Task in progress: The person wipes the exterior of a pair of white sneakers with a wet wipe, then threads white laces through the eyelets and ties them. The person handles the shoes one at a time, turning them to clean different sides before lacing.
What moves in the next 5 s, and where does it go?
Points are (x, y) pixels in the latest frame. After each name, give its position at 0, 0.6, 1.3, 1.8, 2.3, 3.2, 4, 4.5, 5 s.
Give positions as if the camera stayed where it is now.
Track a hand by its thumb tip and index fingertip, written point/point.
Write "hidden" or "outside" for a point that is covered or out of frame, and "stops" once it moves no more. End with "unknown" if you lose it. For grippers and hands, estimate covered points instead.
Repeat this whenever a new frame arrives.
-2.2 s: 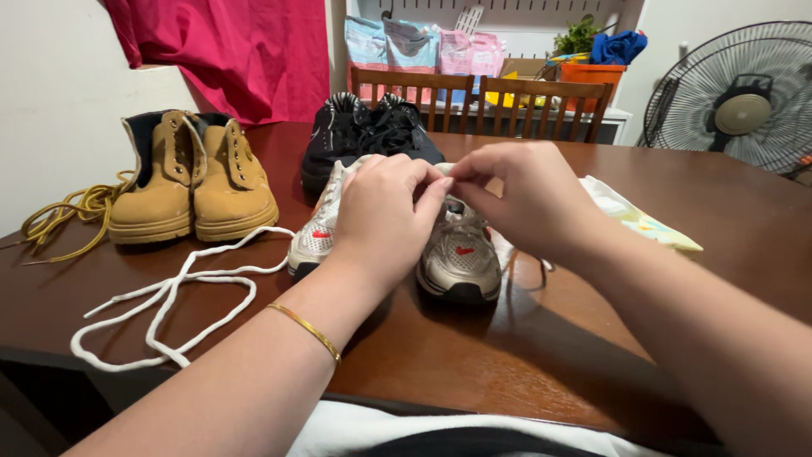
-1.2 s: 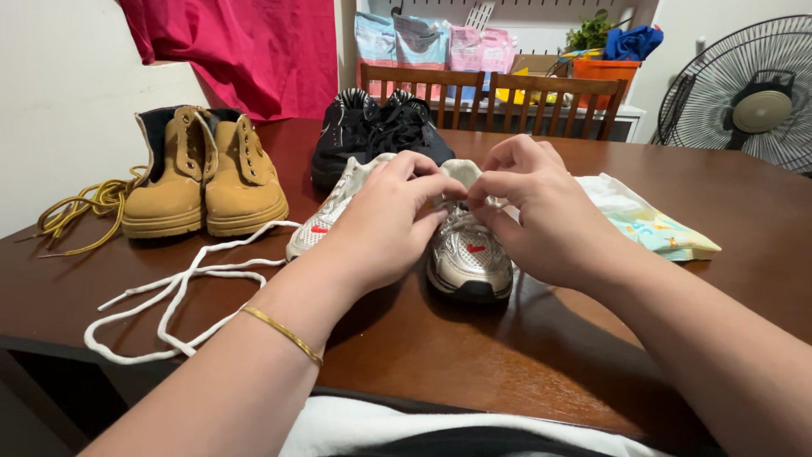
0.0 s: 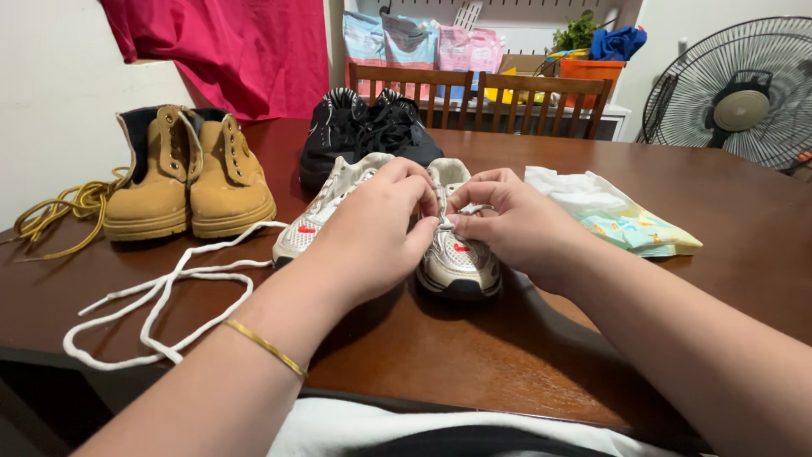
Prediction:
white sneaker lace: (447, 223) (429, 212) (445, 214) (443, 214) (410, 203) (456, 213) (460, 213) (441, 210) (417, 202)
left hand: (432, 224)/(428, 215) (385, 176)/(374, 179) (386, 170)/(372, 166) (413, 197)/(402, 195) (306, 129)/(292, 135) (445, 219)/(419, 212) (439, 217)/(430, 209) (396, 179)/(395, 182) (338, 141)/(340, 147)
right hand: (449, 220)/(447, 223) (457, 204)/(442, 215) (496, 179)/(481, 176) (496, 210)/(457, 202) (486, 191)/(462, 198) (470, 194)/(461, 193) (481, 193)/(461, 199) (492, 192)/(468, 199) (478, 198)/(469, 200)

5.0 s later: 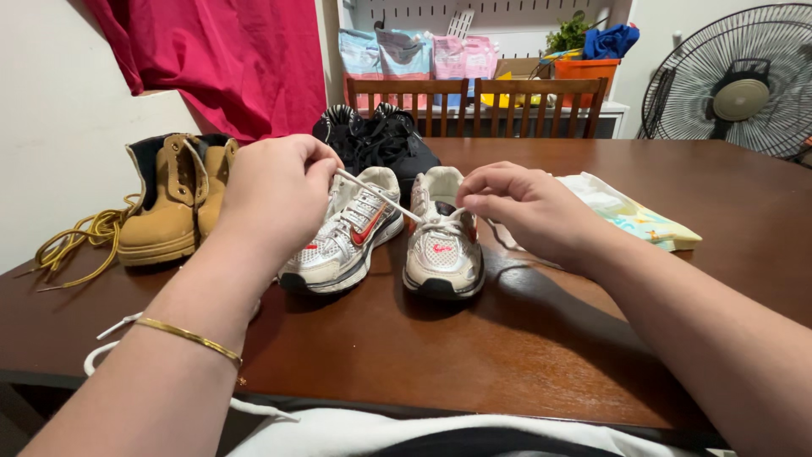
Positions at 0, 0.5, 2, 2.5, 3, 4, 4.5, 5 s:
white and silver sneaker: (441, 236) (438, 234) (443, 242) (445, 244) (448, 241) (454, 253) stops
white sneaker lace: (412, 216) (411, 216) (504, 245) (476, 210) (451, 231) (470, 240) (479, 199) (490, 174)
left hand: (331, 161)/(334, 167) (317, 162)/(317, 168) (428, 184)/(422, 180) (445, 212)/(448, 199) (454, 180)/(442, 180) (439, 191)/(441, 194) (440, 188)/(445, 173) (471, 172)/(482, 167)
right hand: (471, 208)/(463, 210) (475, 214)/(466, 206) (475, 206)/(472, 207) (466, 224)/(456, 200) (470, 216)/(468, 202) (478, 201)/(474, 194) (519, 126)/(495, 122) (525, 94)/(455, 68)

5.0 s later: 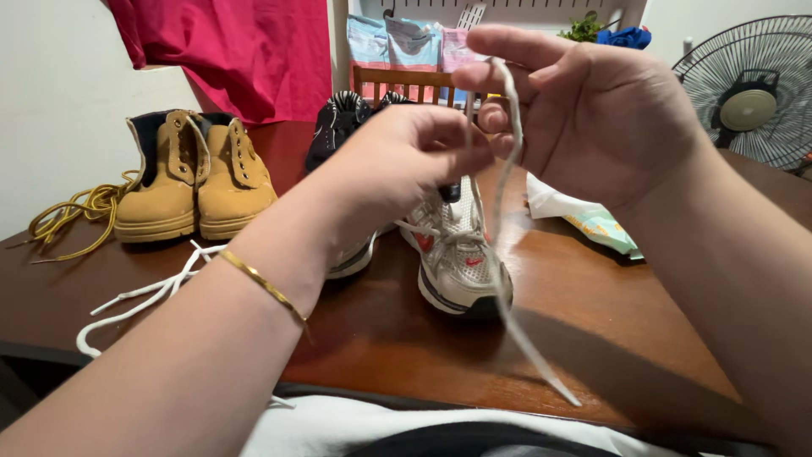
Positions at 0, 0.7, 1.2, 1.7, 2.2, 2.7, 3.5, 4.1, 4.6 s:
white sneaker lace: (507, 159) (374, 131) (337, 138) (427, 204) (476, 198) (535, 160) (463, 159) (538, 128) (485, 147)
left hand: (488, 156)/(500, 152) (302, 38)/(321, 41) (273, 84)/(282, 79) (270, 160)/(287, 152) (263, 190)/(292, 161) (533, 158)/(532, 179) (406, 151)/(403, 178) (516, 149)/(505, 156) (474, 154)/(469, 156)
right hand: (553, 75)/(481, 44) (456, 137)/(428, 126) (375, 234)/(354, 193) (540, 110)/(522, 101) (608, 101)/(596, 79) (568, 121)/(551, 95) (599, 108)/(558, 127) (535, 118)/(484, 139) (522, 142)/(501, 149)

